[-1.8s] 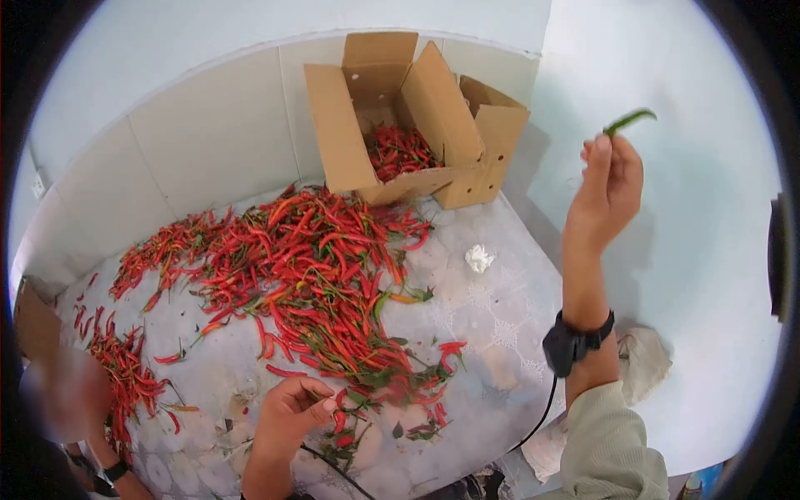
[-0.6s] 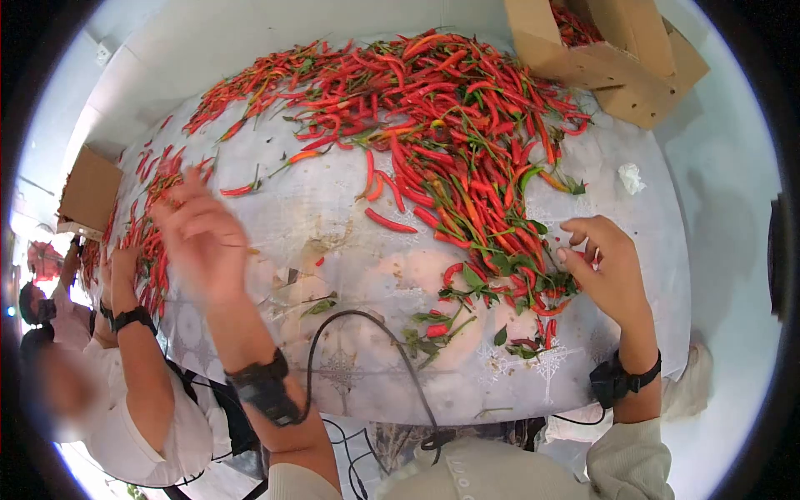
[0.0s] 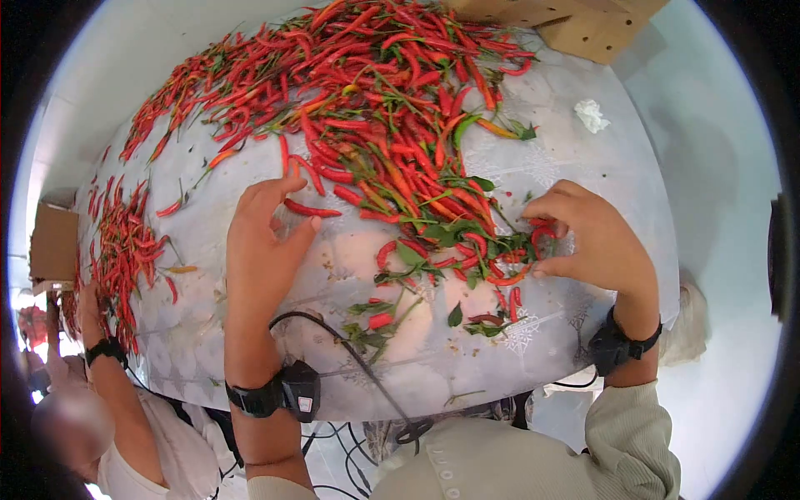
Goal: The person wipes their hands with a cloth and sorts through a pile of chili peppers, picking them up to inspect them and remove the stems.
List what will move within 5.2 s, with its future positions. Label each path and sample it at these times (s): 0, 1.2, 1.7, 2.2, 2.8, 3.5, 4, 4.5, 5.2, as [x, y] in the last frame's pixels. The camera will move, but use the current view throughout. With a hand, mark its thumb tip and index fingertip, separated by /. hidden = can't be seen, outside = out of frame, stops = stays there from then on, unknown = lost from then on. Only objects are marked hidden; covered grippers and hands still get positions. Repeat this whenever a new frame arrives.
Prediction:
heap of red chilies with leaves: [406, 175] [405, 153] [433, 211] [431, 195] stops
curved red chili pepper: hidden hidden hidden hidden [464, 253] [371, 183] [380, 180] [355, 177] [419, 225]
bent red chili pepper: hidden hidden hidden hidden hidden hidden hidden [494, 214] [448, 244]
left hand: [312, 222]/[302, 183] [376, 69]/[371, 79] [359, 142]/[370, 136] [298, 200]/[295, 184] [401, 258]/[391, 233] [353, 228]/[356, 215] [362, 227]/[368, 198] [354, 227]/[371, 212] [417, 267]/[422, 249]
right hand: [542, 267]/[536, 217] [382, 74]/[398, 84] [444, 153]/[433, 152] [508, 209]/[496, 143] [463, 262]/[459, 240] [468, 221]/[465, 204] [466, 236]/[451, 220] [514, 182]/[506, 171] [470, 243]/[463, 219]

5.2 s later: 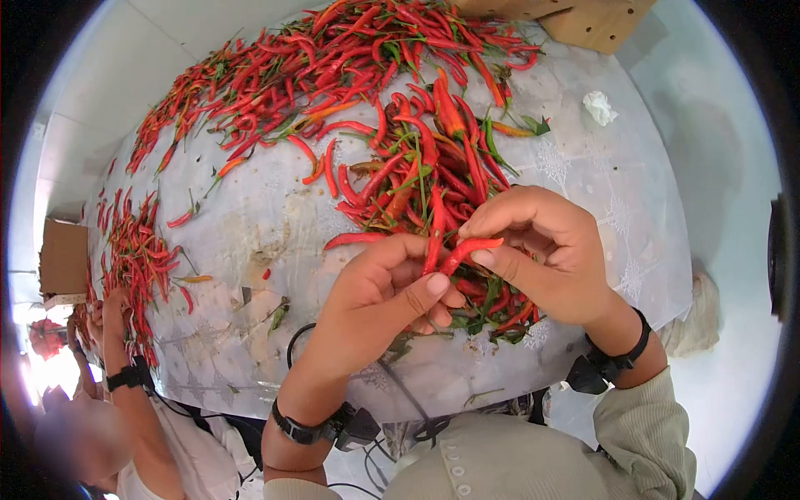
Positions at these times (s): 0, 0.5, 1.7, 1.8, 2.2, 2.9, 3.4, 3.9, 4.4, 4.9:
curved red chili pepper: [436, 229] [382, 200] [358, 194] [355, 200] [401, 215] [385, 202] hidden hidden hidden hidden
bent red chili pepper: [466, 247] [420, 215] [384, 195] [373, 186] [435, 233] [426, 223] [455, 232] hidden hidden hidden
large red chili pepper: hidden hidden [555, 190] [578, 195] [495, 230] [487, 254] [477, 235] [495, 246] [413, 187] [328, 174]
left hand: [436, 271]/[439, 252] [392, 242]/[393, 215] [355, 223]/[370, 221] [353, 224]/[374, 223] [392, 243]/[401, 231] [375, 232]/[400, 226] [403, 243]/[418, 214] [436, 270]/[443, 258] [358, 240]/[393, 237] [284, 233]/[354, 247]
right hand: [488, 246]/[480, 222] [480, 255]/[471, 241] [601, 141]/[573, 139] [609, 140]/[582, 137] [539, 217]/[515, 201] [535, 223]/[499, 198] [531, 218]/[501, 188] [532, 230]/[501, 198] [518, 181]/[513, 160] [491, 205]/[496, 184]

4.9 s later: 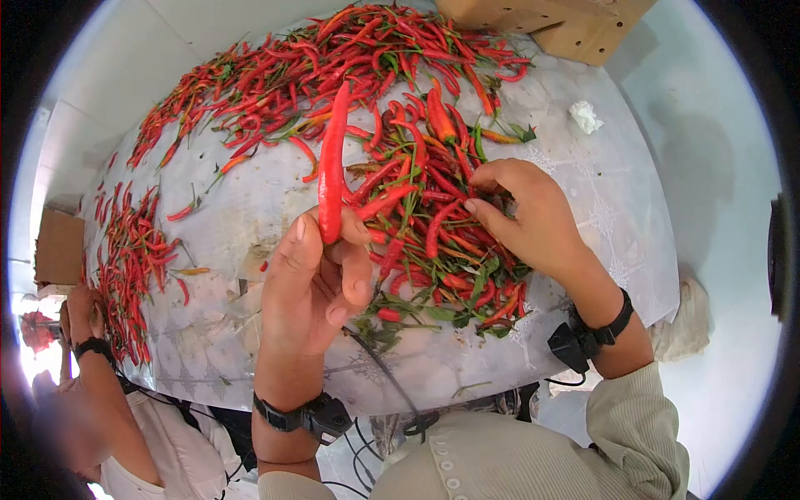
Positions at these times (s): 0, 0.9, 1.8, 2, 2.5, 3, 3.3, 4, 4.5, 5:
large red chili pepper: [332, 165] [385, 197] [436, 216] [220, 153] hidden hidden hidden hidden hidden hidden
slender red chili pepper: hidden [486, 173] [451, 228] [233, 162] hidden hidden hidden hidden hidden hidden
long red chili with green stem: hidden hidden hidden [350, 236] [350, 236] [365, 233] [393, 244] [412, 244] [408, 204] [380, 225]
left hand: [290, 216]/[352, 230] [326, 216]/[346, 201] [372, 231]/[370, 214] [196, 206]/[201, 195] [140, 247]/[138, 242] [362, 237]/[356, 222] [395, 258]/[387, 230] [397, 250]/[389, 238] [383, 249]/[390, 240] [413, 258]/[415, 231]
right hand: [478, 203]/[482, 184] [492, 186]/[480, 160] [456, 242]/[461, 219] [480, 216]/[484, 199] [471, 227]/[461, 212] [467, 239]/[462, 224] [473, 229]/[464, 218] [455, 264]/[460, 250] [467, 243]/[475, 232] [445, 274]/[452, 262]

